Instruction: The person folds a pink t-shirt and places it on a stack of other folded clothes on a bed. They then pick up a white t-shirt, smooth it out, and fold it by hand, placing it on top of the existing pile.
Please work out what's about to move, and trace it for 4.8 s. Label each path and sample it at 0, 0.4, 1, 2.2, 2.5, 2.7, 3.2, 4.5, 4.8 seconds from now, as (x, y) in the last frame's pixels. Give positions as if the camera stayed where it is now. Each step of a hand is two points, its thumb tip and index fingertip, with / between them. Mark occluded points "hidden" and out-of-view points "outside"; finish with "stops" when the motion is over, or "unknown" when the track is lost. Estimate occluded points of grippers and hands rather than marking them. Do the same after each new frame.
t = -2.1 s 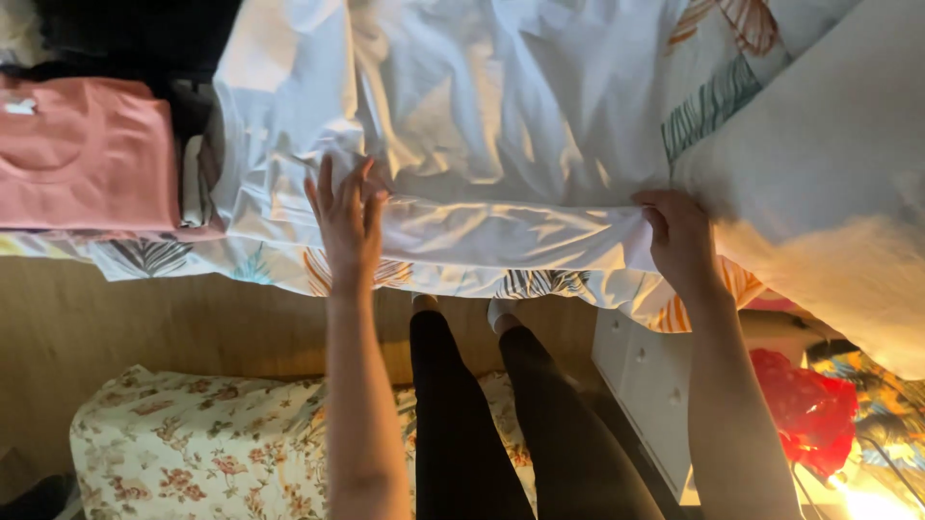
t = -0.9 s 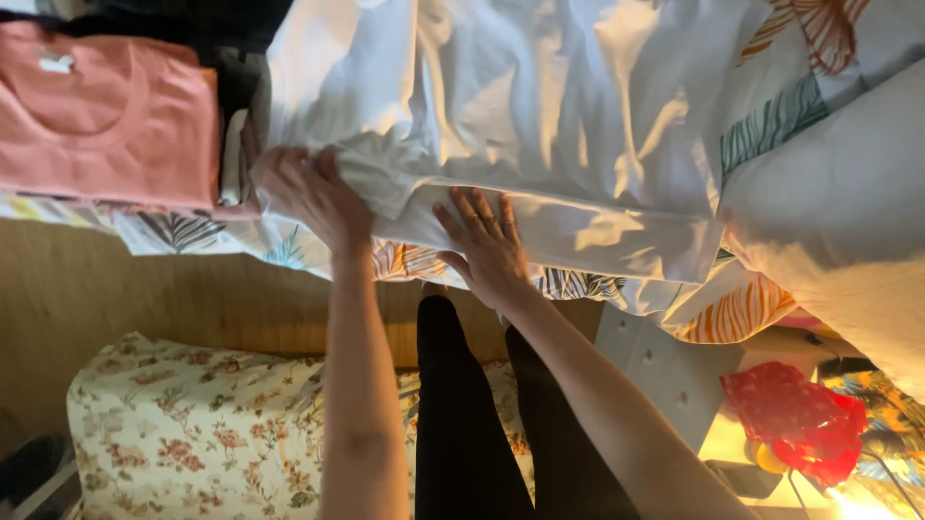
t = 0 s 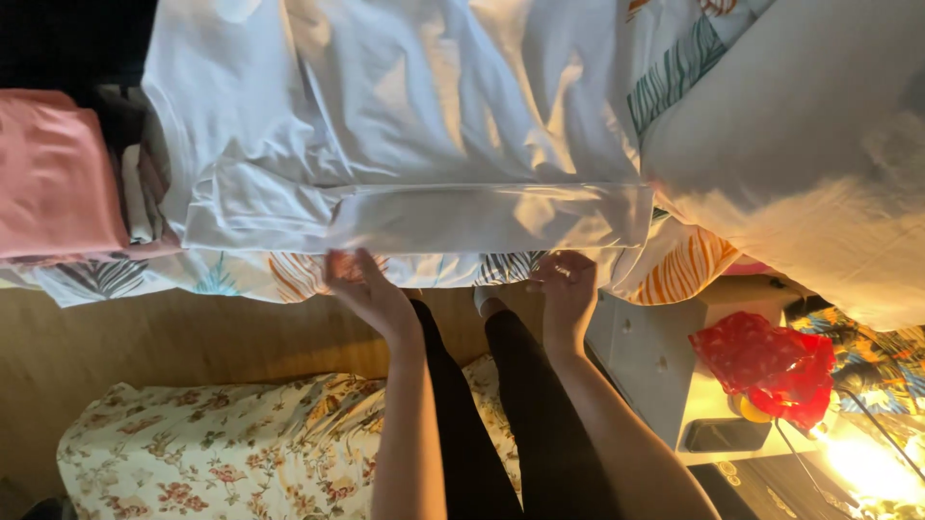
white t-shirt: (405, 108) (406, 116) (397, 132) (376, 75) (370, 59) (365, 54) (385, 94) (440, 184) (441, 176)
left hand: (361, 253)/(334, 245) (312, 227)/(281, 244) (345, 157)/(296, 133) outside outside outside outside (328, 180)/(331, 159) (372, 168)/(338, 158)
right hand: (547, 264)/(559, 257) (584, 234)/(590, 254) (468, 190)/(477, 163) (290, 6)/outside outside outside (448, 19)/outside (613, 181)/(602, 165) (616, 143)/(623, 129)

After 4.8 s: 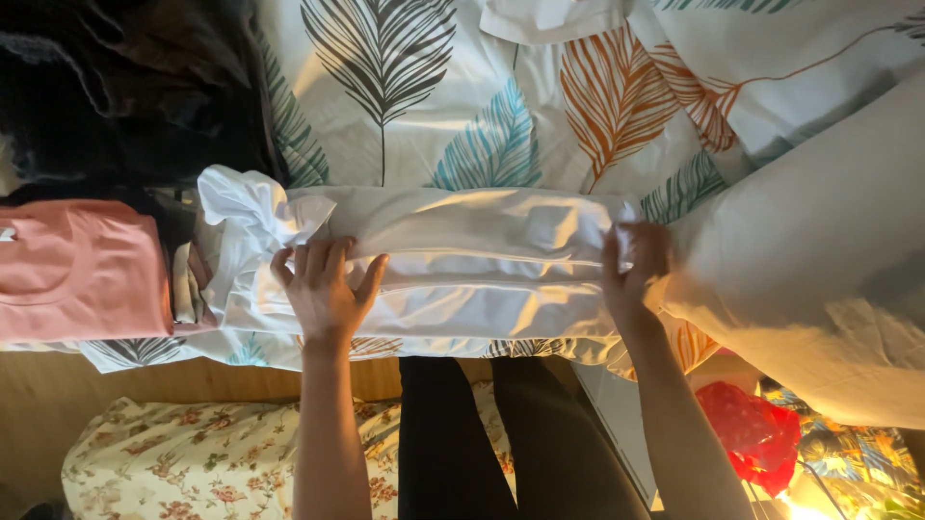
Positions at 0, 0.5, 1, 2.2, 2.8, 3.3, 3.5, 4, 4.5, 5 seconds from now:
white t-shirt: (441, 263) (443, 262) (434, 260) (416, 263) (405, 260) (416, 245) stops
stack of folded dark clothes: (123, 65) (123, 65) (123, 65) (123, 65) (123, 65) (143, 74) (139, 66) (127, 46) outside (110, 30)
left hand: (379, 255)/(349, 247) (394, 191)/(381, 186) (380, 200)/(369, 187) (181, 211)/(178, 198) (157, 219)/(171, 212) (137, 150)/(155, 145) (131, 124)/(135, 116) (104, 110)/(124, 119) (3, 16)/outside (161, 94)/(121, 87)
right hand: (602, 242)/(609, 231) (657, 196)/(657, 191) (556, 228)/(584, 185) (316, 235)/(332, 212) (312, 288)/(292, 293) (216, 121)/(264, 96) (207, 116)/(238, 88) (218, 71)/(254, 82) outside (292, 89)/(311, 74)

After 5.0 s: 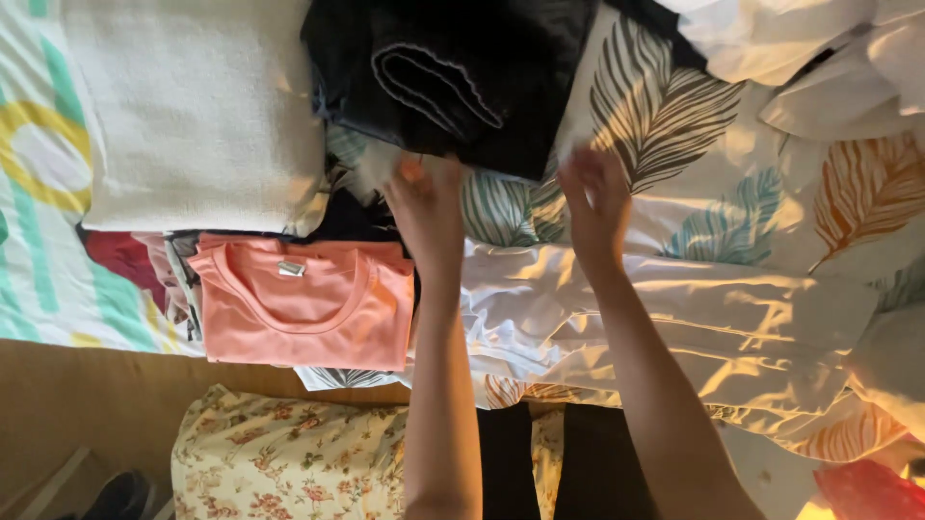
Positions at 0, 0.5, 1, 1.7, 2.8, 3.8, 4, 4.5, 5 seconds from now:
white t-shirt: (643, 329) (641, 334) (640, 343) (631, 339) (632, 343) (636, 332) (631, 329) (617, 320) (605, 309)
left hand: (457, 166)/(411, 151) (477, 232)/(461, 230) (470, 295)/(462, 288) (502, 351)/(489, 320) (463, 348)/(473, 327) (468, 264)/(462, 260) (476, 267)/(466, 258) (563, 276)/(546, 241) (733, 375)/(720, 327)
right hand: (565, 171)/(577, 156) (538, 253)/(550, 251) (530, 336)/(531, 316) (508, 357)/(520, 330) (532, 350)/(527, 340) (550, 284)/(557, 278) (567, 290)/(573, 278) (629, 302)/(652, 267) (792, 324)/(795, 303)

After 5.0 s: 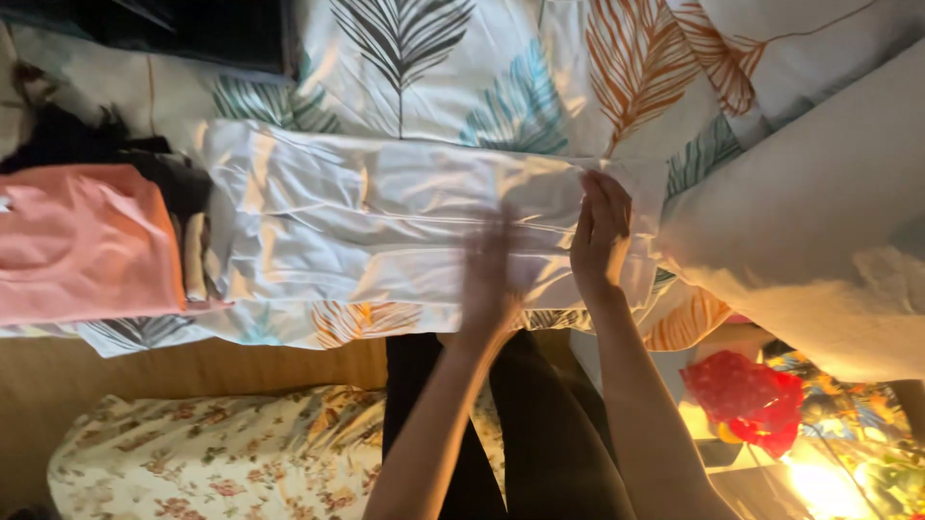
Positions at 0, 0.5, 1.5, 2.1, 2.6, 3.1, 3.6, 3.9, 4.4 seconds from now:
white t-shirt: (434, 228) (432, 234) (439, 253) (407, 244) (424, 243) (440, 244) (446, 221) (514, 155) (487, 205)
left hand: (542, 263)/(511, 213) (616, 300)/(630, 264) (394, 310)/(393, 309) (326, 297)/(290, 296) (380, 237)/(338, 213) (443, 163)/(414, 130) (504, 151)/(487, 121) (406, 150)/(365, 134) (429, 309)/(418, 300)
right hand: (590, 202)/(589, 179) (621, 219)/(637, 209) (400, 206)/(398, 180) (373, 238)/(362, 200) (470, 236)/(481, 197) (509, 261)/(548, 244) (533, 274)/(548, 255) (661, 219)/(679, 221) (558, 302)/(533, 291)

